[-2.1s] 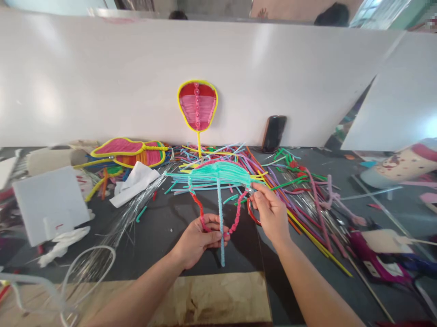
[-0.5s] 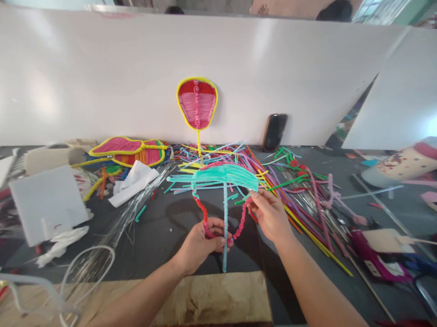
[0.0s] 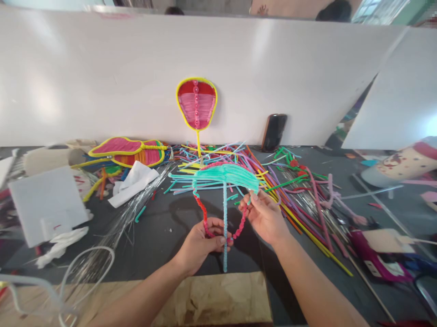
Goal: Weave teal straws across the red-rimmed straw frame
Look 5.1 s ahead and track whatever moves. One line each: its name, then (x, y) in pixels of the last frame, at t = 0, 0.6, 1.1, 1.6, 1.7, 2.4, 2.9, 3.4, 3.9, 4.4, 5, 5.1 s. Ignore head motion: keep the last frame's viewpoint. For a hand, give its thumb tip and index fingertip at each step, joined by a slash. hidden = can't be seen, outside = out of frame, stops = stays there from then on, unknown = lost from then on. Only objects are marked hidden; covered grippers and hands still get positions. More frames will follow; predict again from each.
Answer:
red-rimmed straw frame with teal weaving: (225, 193) (227, 193) (221, 192) (228, 201) (226, 200) (224, 191) (228, 196) (223, 192) (225, 197) (228, 194) (234, 199) (234, 199)
left hand: (229, 240)/(225, 229) (230, 238)/(226, 228) (227, 236)/(223, 226) (226, 251)/(226, 235) (227, 248)/(226, 233) (229, 238)/(227, 231) (233, 248)/(229, 235) (230, 240)/(226, 230) (232, 242)/(227, 231) (232, 240)/(229, 231) (237, 249)/(232, 238) (237, 250)/(233, 238)
right hand: (252, 196)/(252, 197) (244, 200)/(248, 189) (252, 195)/(246, 191) (255, 202)/(253, 205) (253, 200)/(252, 202) (253, 194)/(245, 200) (251, 195)/(251, 204) (248, 194)/(245, 199) (251, 195)/(248, 199) (244, 199)/(248, 200) (256, 191)/(253, 189) (257, 191)/(253, 191)

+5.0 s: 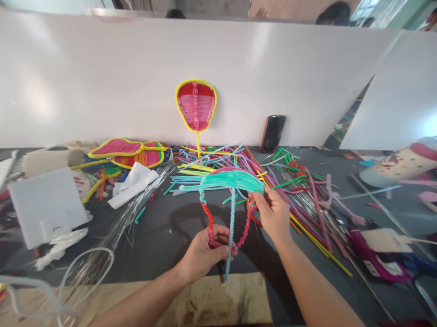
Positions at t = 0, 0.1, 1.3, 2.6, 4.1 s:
red-rimmed straw frame with teal weaving: (233, 200) (233, 200) (219, 217) (221, 216) (222, 224)
left hand: (236, 249)/(232, 238) (236, 250)/(232, 238) (190, 208)/(188, 199) (186, 204)/(186, 197) (191, 206)/(190, 207)
right hand: (255, 192)/(252, 190) (256, 192)/(252, 191) (241, 206)/(241, 198) (241, 202)/(240, 197) (205, 205)/(201, 194)

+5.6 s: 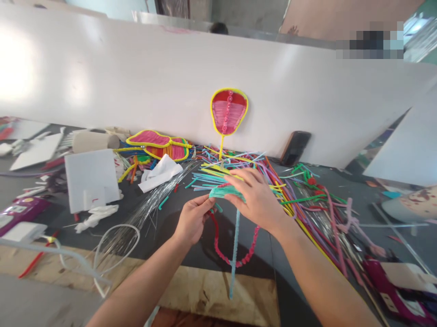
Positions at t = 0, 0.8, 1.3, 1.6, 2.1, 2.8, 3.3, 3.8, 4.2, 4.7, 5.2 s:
red-rimmed straw frame with teal weaving: (238, 216) (238, 210) (239, 205) (238, 204) (240, 205) (243, 219) (245, 224) (235, 225) (231, 229) (231, 236) (232, 242)
left hand: (217, 199)/(220, 197) (217, 202)/(214, 205) (220, 202)/(219, 208) (221, 205)/(220, 208) (223, 207)/(223, 204) (223, 204)/(224, 203) (224, 203)/(226, 207) (222, 200)/(217, 211) (224, 203)/(222, 204) (229, 210)/(225, 211) (232, 213)/(227, 213)
right hand: (229, 195)/(227, 181) (227, 210)/(224, 214) (227, 211)/(224, 214) (224, 213)/(222, 215) (217, 220)/(218, 221) (268, 201)/(263, 194) (264, 203)/(259, 200) (254, 214)/(253, 198) (250, 217)/(247, 203) (251, 216)/(245, 215) (250, 222)/(249, 225)

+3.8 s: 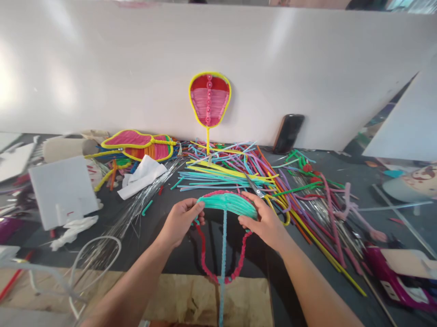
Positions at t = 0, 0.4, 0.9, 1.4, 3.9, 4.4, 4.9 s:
red-rimmed straw frame with teal weaving: (225, 225) (220, 230) (221, 238) (222, 244) (214, 239) stops
left hand: (205, 202)/(202, 214) (206, 205)/(207, 205) (212, 213)/(210, 213) (215, 216)/(213, 215) unknown
right hand: (241, 214)/(240, 195) (236, 218)/(234, 202) (237, 217)/(232, 215) (236, 223)/(236, 226) (252, 202)/(249, 199) stops

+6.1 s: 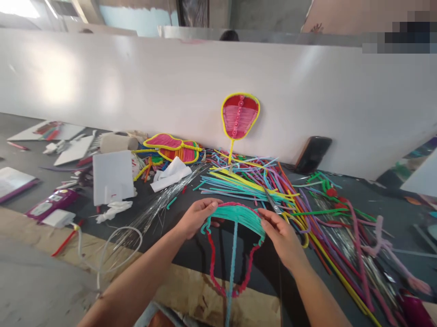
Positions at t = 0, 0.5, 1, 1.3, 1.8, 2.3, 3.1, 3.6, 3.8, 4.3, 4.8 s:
red-rimmed straw frame with teal weaving: (235, 236) (239, 250) (233, 240) (233, 255) (232, 263) (229, 267) (229, 265) (228, 261) (237, 242) (245, 227) (241, 229)
left hand: (219, 202)/(223, 204) (233, 221)/(233, 228) (225, 208)/(225, 214) (233, 221)/(235, 220) (234, 229)/(233, 234) (235, 233)/(228, 237) (232, 240)/(229, 240) (229, 243)/(226, 242) (223, 212)/(229, 220) (227, 210)/(225, 212) (225, 208)/(223, 213)
right hand: (261, 219)/(257, 210) (253, 223)/(247, 227) (265, 218)/(256, 224) (253, 224)/(249, 230) (247, 232)/(245, 238) (244, 239)/(248, 249) (243, 252)/(246, 255) (247, 244)/(248, 251) (256, 228)/(254, 236) (275, 212)/(267, 224) (262, 220)/(258, 211)

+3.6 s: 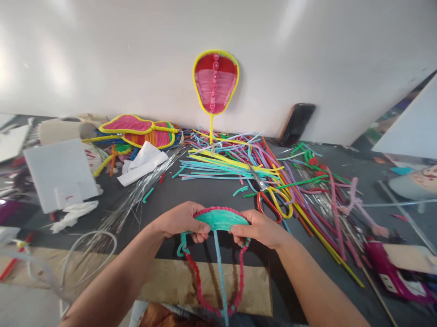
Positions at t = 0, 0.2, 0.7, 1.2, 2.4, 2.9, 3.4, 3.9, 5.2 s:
red-rimmed straw frame with teal weaving: (217, 245) (223, 226) (230, 210) (227, 212) (238, 245) (235, 247) (246, 240) (245, 236) (240, 215)
left hand: (213, 231)/(211, 229) (203, 201)/(212, 207) (208, 197)/(208, 199) (206, 195)/(206, 200) (224, 221)/(222, 227) (224, 221)/(223, 224) (217, 223)/(216, 222) (218, 218)/(215, 224) (217, 214)/(218, 218)
right hand: (232, 229)/(234, 235) (241, 211)/(240, 219) (260, 192)/(252, 204) (247, 201)/(243, 192) (246, 210)/(241, 200) (236, 228)/(232, 207) (251, 218)/(246, 197) (251, 211)/(247, 193) (219, 233)/(218, 237)

